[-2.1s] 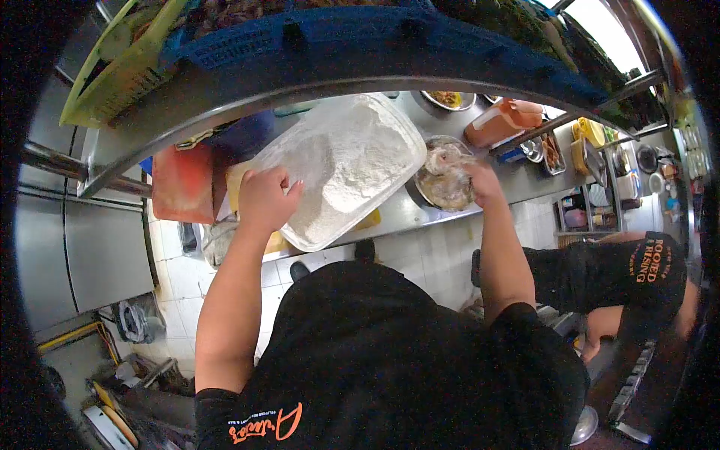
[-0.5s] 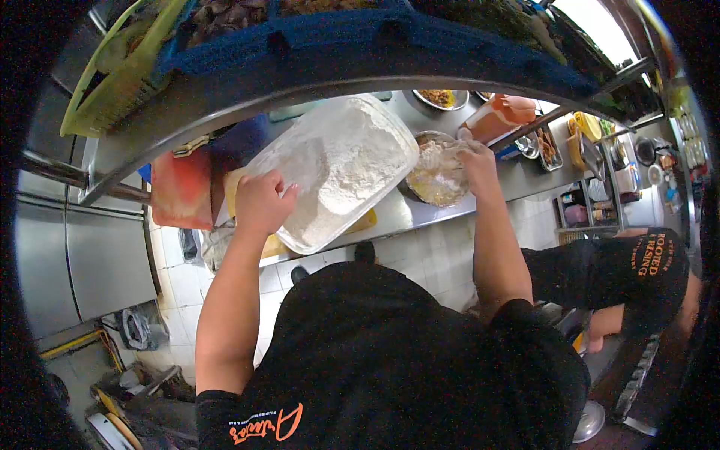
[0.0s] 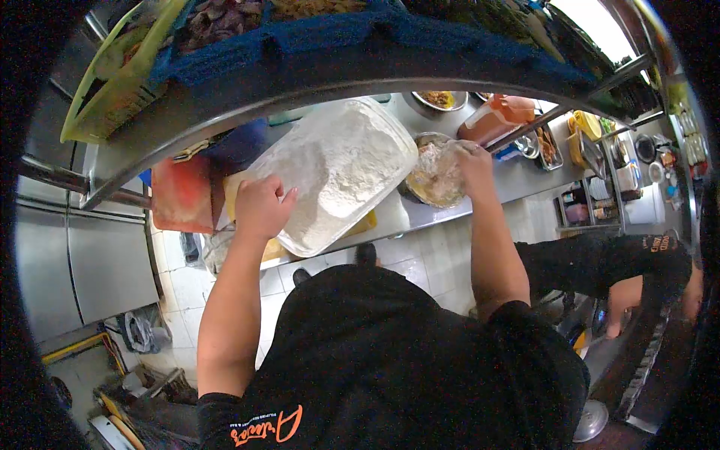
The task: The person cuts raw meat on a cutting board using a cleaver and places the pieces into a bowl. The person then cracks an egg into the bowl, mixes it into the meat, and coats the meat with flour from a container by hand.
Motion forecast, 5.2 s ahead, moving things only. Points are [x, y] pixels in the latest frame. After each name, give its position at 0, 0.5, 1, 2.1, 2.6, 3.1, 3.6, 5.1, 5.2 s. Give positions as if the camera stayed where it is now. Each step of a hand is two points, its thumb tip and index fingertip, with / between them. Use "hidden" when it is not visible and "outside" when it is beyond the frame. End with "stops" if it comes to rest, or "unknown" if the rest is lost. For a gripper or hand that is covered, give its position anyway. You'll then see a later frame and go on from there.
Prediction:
right hand: [459, 153]/[457, 145] [449, 164]/[456, 155] [449, 163]/[455, 146] [431, 157]/[447, 147] [471, 135]/[460, 136] [433, 160]/[442, 153] [457, 144]/[457, 140] [448, 149]/[452, 138] [445, 161]/[448, 141]

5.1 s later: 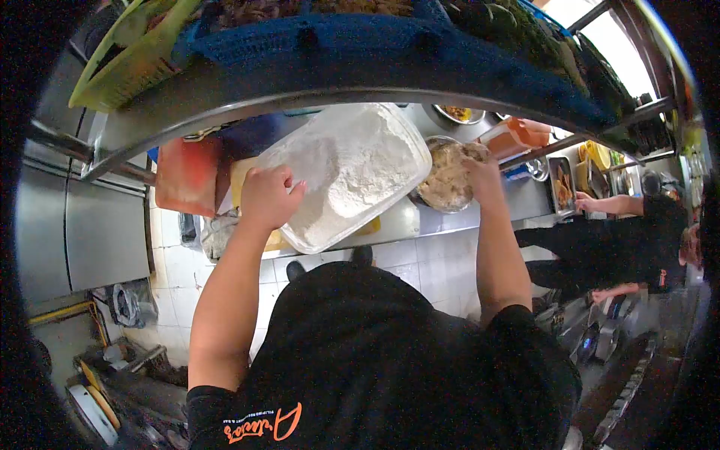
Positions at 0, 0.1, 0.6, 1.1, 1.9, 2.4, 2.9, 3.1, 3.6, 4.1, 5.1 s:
clear plastic flour container: [342, 175] [342, 174] [342, 173] [344, 170] [354, 174] [329, 168] [322, 166] stops
steel mixing bowl: [443, 175] [443, 175] [443, 175] [443, 175] [443, 175] [443, 175] [451, 173] [451, 174] [450, 198] [449, 196] [461, 200]
raw meat pieces: [447, 174] [442, 177] [443, 171] [447, 173] [447, 173] [447, 173] [441, 173] [434, 172] [441, 202] [443, 196] [447, 197]
left hand: [303, 186]/[286, 189] [304, 186]/[286, 188] [302, 188]/[286, 190] [303, 188]/[286, 191] [302, 188]/[286, 190] [313, 201]/[301, 210] [437, 204]/[427, 212] [433, 197]/[428, 204] [418, 213]/[416, 215] [423, 213]/[424, 214] [437, 219]/[432, 223]
right hand: [461, 163]/[465, 152] [456, 174]/[461, 155] [455, 176]/[456, 168] [482, 147]/[479, 138] [364, 183]/[356, 175] [445, 146]/[441, 137] [451, 161]/[448, 156] [452, 163]/[452, 159] [436, 177]/[429, 170] [468, 186]/[465, 181] [449, 164]/[448, 159]

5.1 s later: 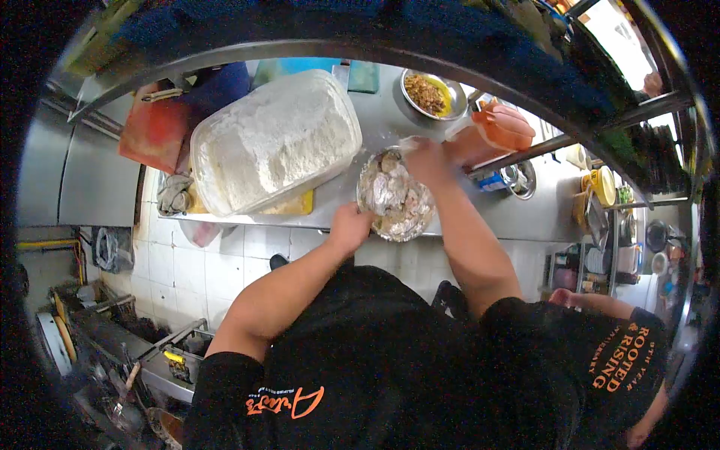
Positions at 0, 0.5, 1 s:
steel mixing bowl: [397, 195] [410, 189] [355, 183]
raw meat pieces: [396, 193] [411, 190] [346, 197]
left hand: [372, 213]/[368, 217] [376, 211]/[377, 212] [315, 216]/[324, 216]
right hand: [409, 159]/[409, 153] [449, 155]/[443, 146] [377, 178]/[365, 157]

